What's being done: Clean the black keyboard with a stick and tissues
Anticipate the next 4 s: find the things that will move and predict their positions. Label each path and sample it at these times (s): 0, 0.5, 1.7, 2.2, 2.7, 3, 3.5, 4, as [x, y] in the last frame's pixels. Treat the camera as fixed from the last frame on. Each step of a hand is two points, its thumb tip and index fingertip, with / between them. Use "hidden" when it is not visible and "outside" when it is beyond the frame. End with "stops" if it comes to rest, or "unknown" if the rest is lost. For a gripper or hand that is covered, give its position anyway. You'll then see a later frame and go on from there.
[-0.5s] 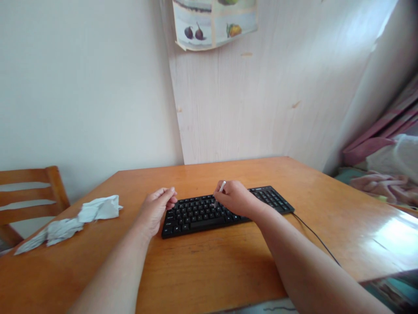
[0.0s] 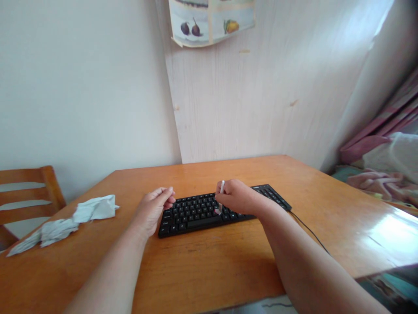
white cleaning stick with pink tip: [221, 196] [223, 202] [223, 181] [225, 186] [228, 191] [230, 194] [224, 188] [212, 187]
left hand: [174, 189]/[174, 196] [176, 188]/[176, 196] [177, 187]/[177, 196] [179, 189]/[179, 196] [180, 189]/[179, 197] [179, 189]/[179, 198] [186, 193]/[188, 201] [192, 199]/[191, 220]
right hand: [221, 199]/[229, 206] [223, 202]/[228, 206] [220, 181]/[221, 186] [222, 189]/[223, 193] [228, 194]/[234, 200] [229, 194]/[235, 200] [220, 185]/[224, 190] [211, 179]/[214, 186]

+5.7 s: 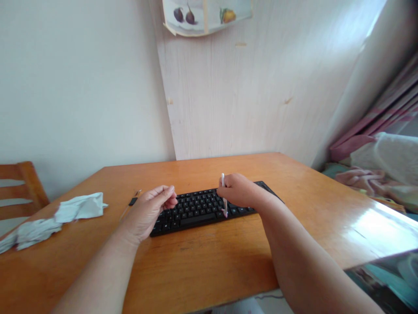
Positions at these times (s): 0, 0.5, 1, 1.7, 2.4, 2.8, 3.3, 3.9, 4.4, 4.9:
white cleaning stick with pink tip: [224, 195] [224, 197] [223, 181] [228, 184] [230, 177] [231, 177] [231, 174] [234, 185] [231, 188] [228, 189]
right hand: [222, 191]/[230, 197] [220, 193]/[228, 198] [221, 184]/[223, 189] [225, 182]/[230, 189] [228, 174]/[230, 183] [228, 179]/[233, 187] [228, 174]/[228, 182] [233, 183]/[237, 189] [228, 186]/[235, 192] [225, 185]/[229, 192]

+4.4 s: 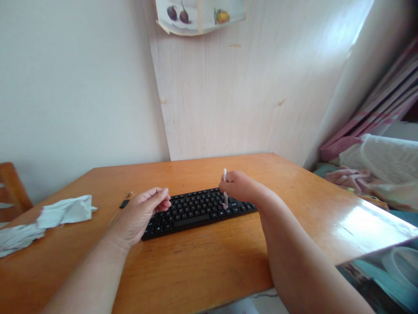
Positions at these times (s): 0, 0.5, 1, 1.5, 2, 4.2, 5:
white cleaning stick with pink tip: [225, 188] [223, 190] [211, 179] [194, 187] [222, 163] [278, 175] [277, 183]
left hand: [169, 191]/[168, 200] [168, 191]/[169, 200] [172, 192]/[175, 201] [177, 196]/[180, 215] [153, 183]/[157, 194] unknown
right hand: [222, 187]/[229, 192] [220, 186]/[224, 193] [208, 174]/[210, 181] [191, 180]/[191, 188] [224, 157]/[226, 162] [277, 169]/[276, 174] [148, 222]/[135, 215]

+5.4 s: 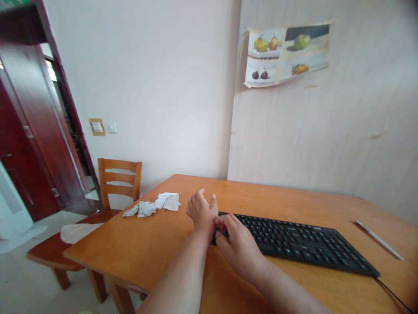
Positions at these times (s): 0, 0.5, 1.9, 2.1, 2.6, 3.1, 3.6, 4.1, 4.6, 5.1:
left hand: [211, 197]/[203, 191] [213, 194]/[202, 188] [212, 193]/[200, 187] [213, 196]/[200, 185] [215, 196]/[201, 181] [217, 194]/[196, 179] [221, 195]/[198, 178] unknown
right hand: [222, 234]/[215, 228] [222, 237]/[216, 231] [221, 239]/[215, 231] [220, 241]/[213, 225] [218, 243]/[213, 229] [214, 252]/[215, 256] [219, 230]/[218, 220] [223, 229]/[218, 228] [226, 229]/[217, 228] [224, 226]/[219, 229]

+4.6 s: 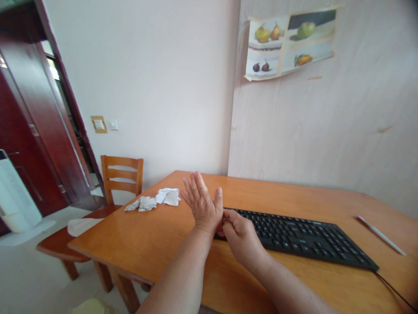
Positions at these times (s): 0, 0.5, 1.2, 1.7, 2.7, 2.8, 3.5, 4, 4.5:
left hand: [218, 189]/[197, 174] [218, 189]/[196, 173] [204, 184]/[193, 176] [217, 188]/[201, 175] [216, 200]/[221, 199] [215, 200]/[220, 199] [216, 200]/[220, 199] [215, 199]/[219, 197] [215, 196]/[217, 192]
right hand: [223, 223]/[215, 221] [221, 219]/[216, 223] [220, 215]/[214, 217] [219, 218]/[215, 220] [225, 227]/[217, 214] [224, 231]/[214, 220] [224, 233]/[214, 219] [221, 240]/[209, 228] [218, 243]/[209, 242]

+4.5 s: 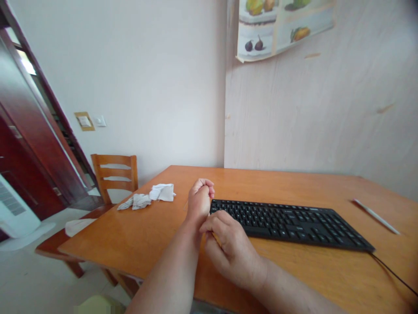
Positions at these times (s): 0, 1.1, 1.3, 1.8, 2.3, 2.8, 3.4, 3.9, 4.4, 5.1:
crumpled soiled white tissue: [136, 201] [136, 201] [136, 201] [137, 200] [165, 200] [211, 199] [231, 189] [234, 192] [231, 192] [237, 196]
left hand: [210, 190]/[212, 185] [161, 180]/[155, 173] [151, 188]/[142, 182] [149, 199]/[142, 199] unknown
right hand: [213, 238]/[203, 238] [219, 214]/[217, 197] [219, 213]/[216, 198] [223, 210]/[220, 197] [235, 197]/[233, 186] [232, 194]/[227, 186] [235, 191]/[232, 184] [241, 193]/[239, 187] [240, 188]/[235, 185] [242, 192]/[237, 188]

